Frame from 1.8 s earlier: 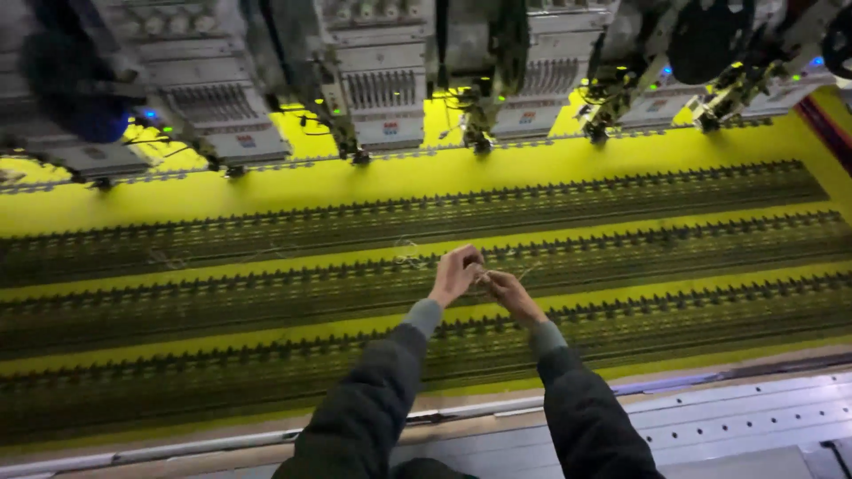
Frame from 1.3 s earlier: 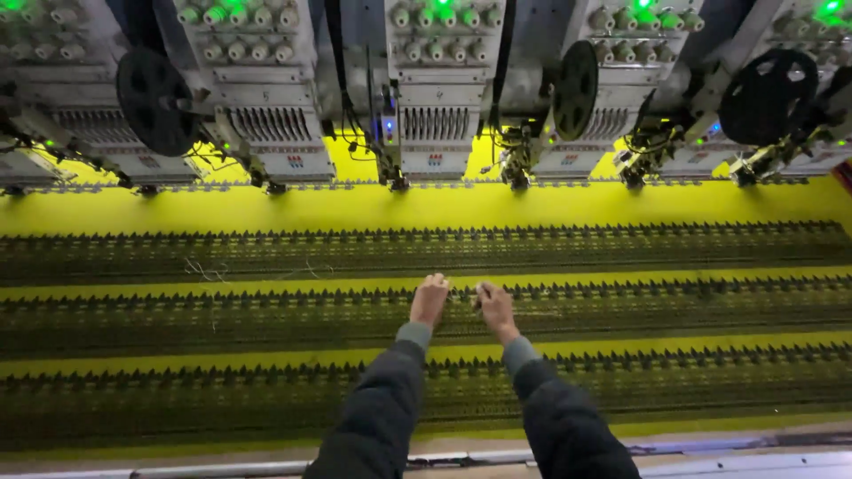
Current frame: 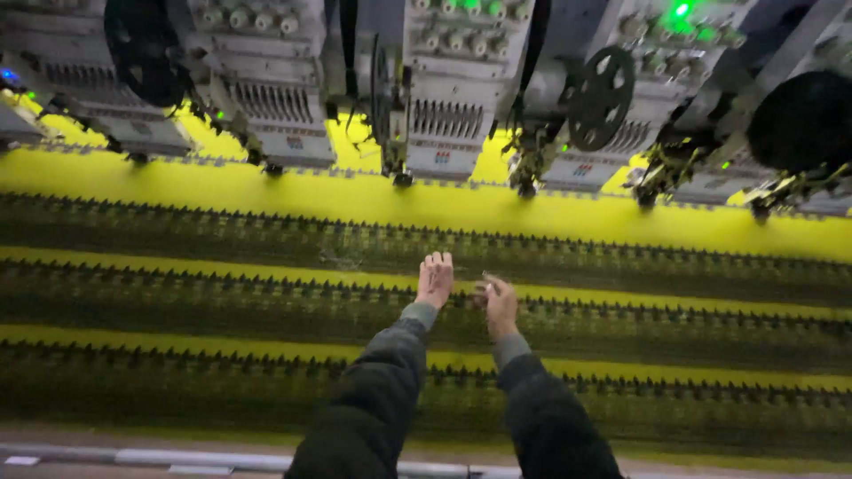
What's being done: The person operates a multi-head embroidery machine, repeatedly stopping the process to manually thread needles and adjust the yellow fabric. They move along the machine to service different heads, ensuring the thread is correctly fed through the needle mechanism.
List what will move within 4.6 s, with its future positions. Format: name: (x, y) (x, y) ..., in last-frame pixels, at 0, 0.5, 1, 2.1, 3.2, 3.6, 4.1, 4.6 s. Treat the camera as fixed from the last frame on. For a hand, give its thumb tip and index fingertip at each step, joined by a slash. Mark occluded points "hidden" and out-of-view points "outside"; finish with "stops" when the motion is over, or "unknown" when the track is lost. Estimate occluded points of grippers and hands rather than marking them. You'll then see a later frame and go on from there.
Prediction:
bunch of loose white threads: (482, 286) (440, 277) (456, 286) (493, 340) (489, 292) (498, 298) (517, 404) outside
left hand: (443, 276)/(443, 267) (394, 267)/(393, 253) (420, 265)/(418, 265) (498, 365)/(502, 366) (470, 287)/(473, 280) (477, 290)/(478, 284) (511, 404)/(514, 401) outside
right hand: (484, 284)/(481, 276) (437, 266)/(438, 287) (456, 280)/(457, 297) (502, 327)/(510, 346) (501, 301)/(498, 301) (513, 302)/(505, 301) (513, 395)/(501, 421) outside

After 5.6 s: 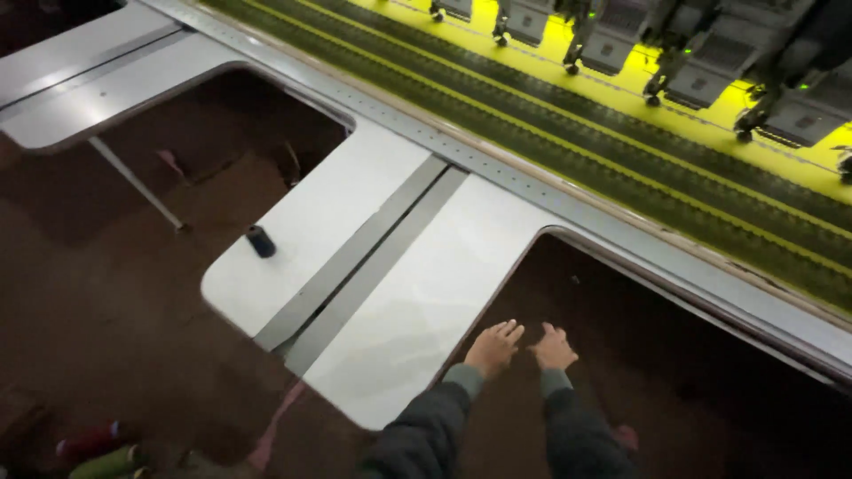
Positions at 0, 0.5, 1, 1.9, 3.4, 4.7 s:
left hand: (515, 346)/(524, 325) (414, 320)/(424, 288) (272, 183)/(266, 159) (197, 164)/(194, 146) (349, 385)/(337, 353) (363, 103)/(367, 84)
right hand: (537, 345)/(547, 323) (493, 310)/(510, 316) (284, 171)/(300, 160) (202, 168)/(202, 149) (360, 383)/(346, 335) (366, 122)/(368, 86)

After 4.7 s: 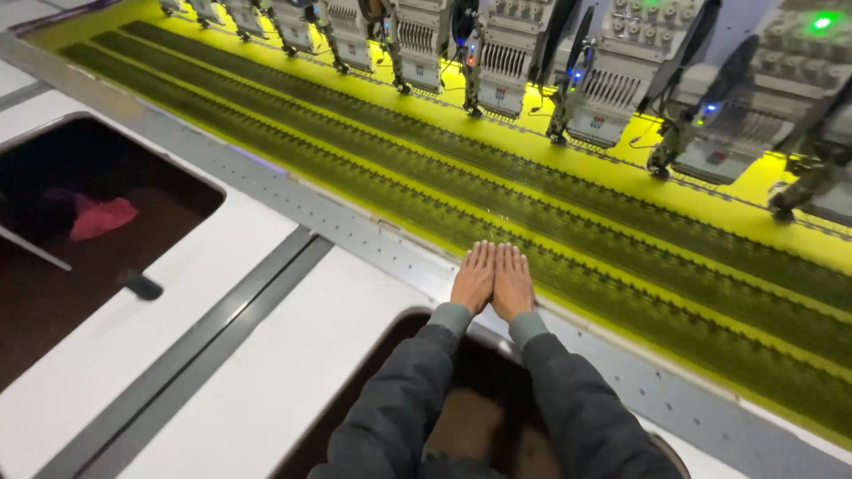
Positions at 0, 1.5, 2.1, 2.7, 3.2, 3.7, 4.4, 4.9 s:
left hand: (493, 273)/(495, 248) (471, 156)/(472, 143) (483, 130)/(479, 125) (483, 132)/(481, 127) (478, 140)/(480, 137) (480, 144)/(479, 146) (481, 100)/(482, 95) (470, 108)/(467, 106)
right hand: (494, 293)/(497, 249) (473, 157)/(484, 141) (481, 148)/(489, 137) (482, 149)/(492, 139) (482, 150)/(490, 137) (483, 136)/(484, 133) (489, 136)/(484, 128) (490, 139)/(484, 137)

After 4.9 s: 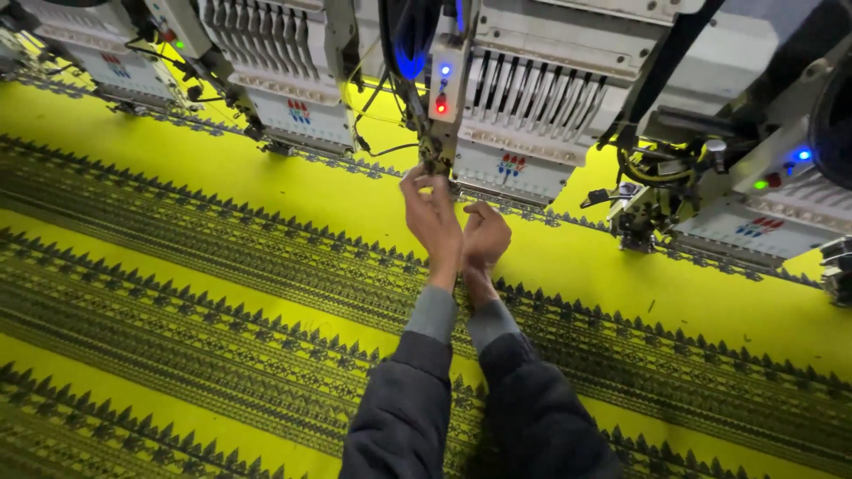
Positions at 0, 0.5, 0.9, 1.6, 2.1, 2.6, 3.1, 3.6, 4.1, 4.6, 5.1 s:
thin dark needle thread: (450, 190) (459, 202) (457, 201) (463, 190) (465, 188) (458, 191) (454, 200) (470, 198) (459, 210) (461, 211) (468, 189)
left hand: (442, 181)/(432, 172) (460, 189)/(459, 186) (456, 214)/(459, 219) (457, 192)/(462, 184) (463, 193)/(467, 185) (457, 192)/(461, 190) (454, 206)/(460, 205) (460, 221)/(470, 222) (460, 208)/(466, 201) (461, 232)/(473, 238) (457, 202)/(471, 190)
right hand: (476, 210)/(465, 207) (469, 217)/(459, 218) (477, 205)/(477, 196) (482, 211)/(480, 192) (478, 210)/(470, 192) (474, 216)/(466, 207) (464, 202)/(476, 156) (500, 195)/(493, 181) (472, 218)/(459, 217) (469, 206)/(466, 196) (479, 211)/(476, 188)

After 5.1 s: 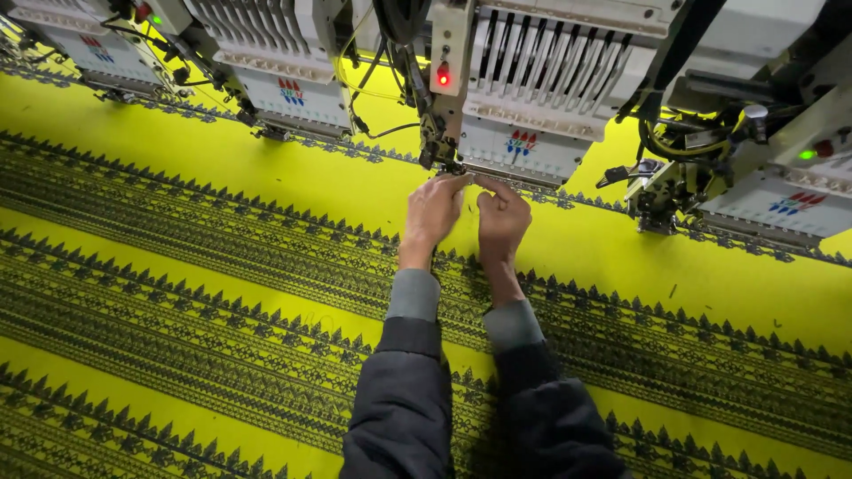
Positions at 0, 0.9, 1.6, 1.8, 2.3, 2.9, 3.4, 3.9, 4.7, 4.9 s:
thin dark needle thread: (470, 178) (473, 168) (463, 167) (465, 167) (461, 199) (459, 203) (456, 205) (461, 197) (471, 190) (470, 180)
left hand: (459, 192)/(474, 178) (459, 192)/(472, 175) (447, 196)/(465, 167) (446, 197)/(465, 167) (463, 180)/(471, 171) (450, 203)/(458, 205) (448, 208)/(452, 215) (387, 196)/(376, 163) (438, 178)/(434, 194) (447, 177)/(457, 174)
right hand: (482, 201)/(478, 177) (482, 187)/(478, 159) (470, 192)/(470, 163) (477, 197)/(473, 169) (471, 215)/(464, 213) (463, 206)/(463, 206) (457, 208)/(464, 214) (460, 202)/(461, 199) (473, 184)/(478, 187) (477, 180)/(482, 181)

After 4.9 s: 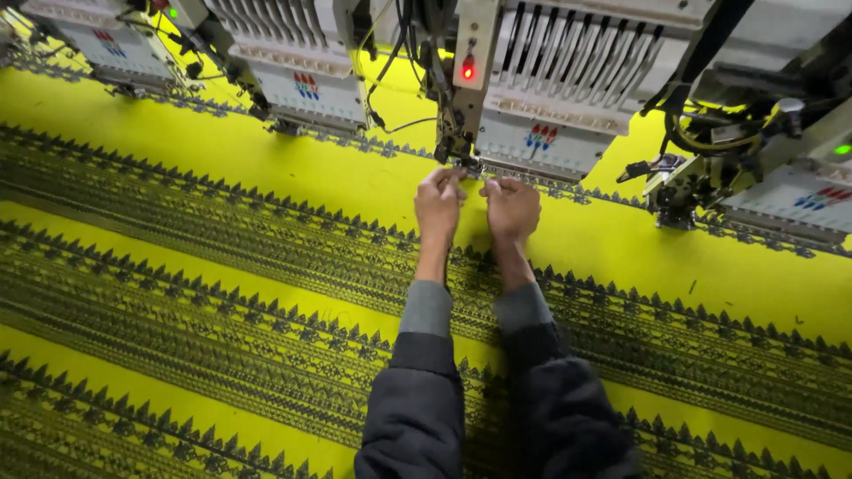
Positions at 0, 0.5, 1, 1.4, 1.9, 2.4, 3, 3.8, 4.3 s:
left hand: (455, 180)/(465, 177) (472, 177)/(483, 168) stops

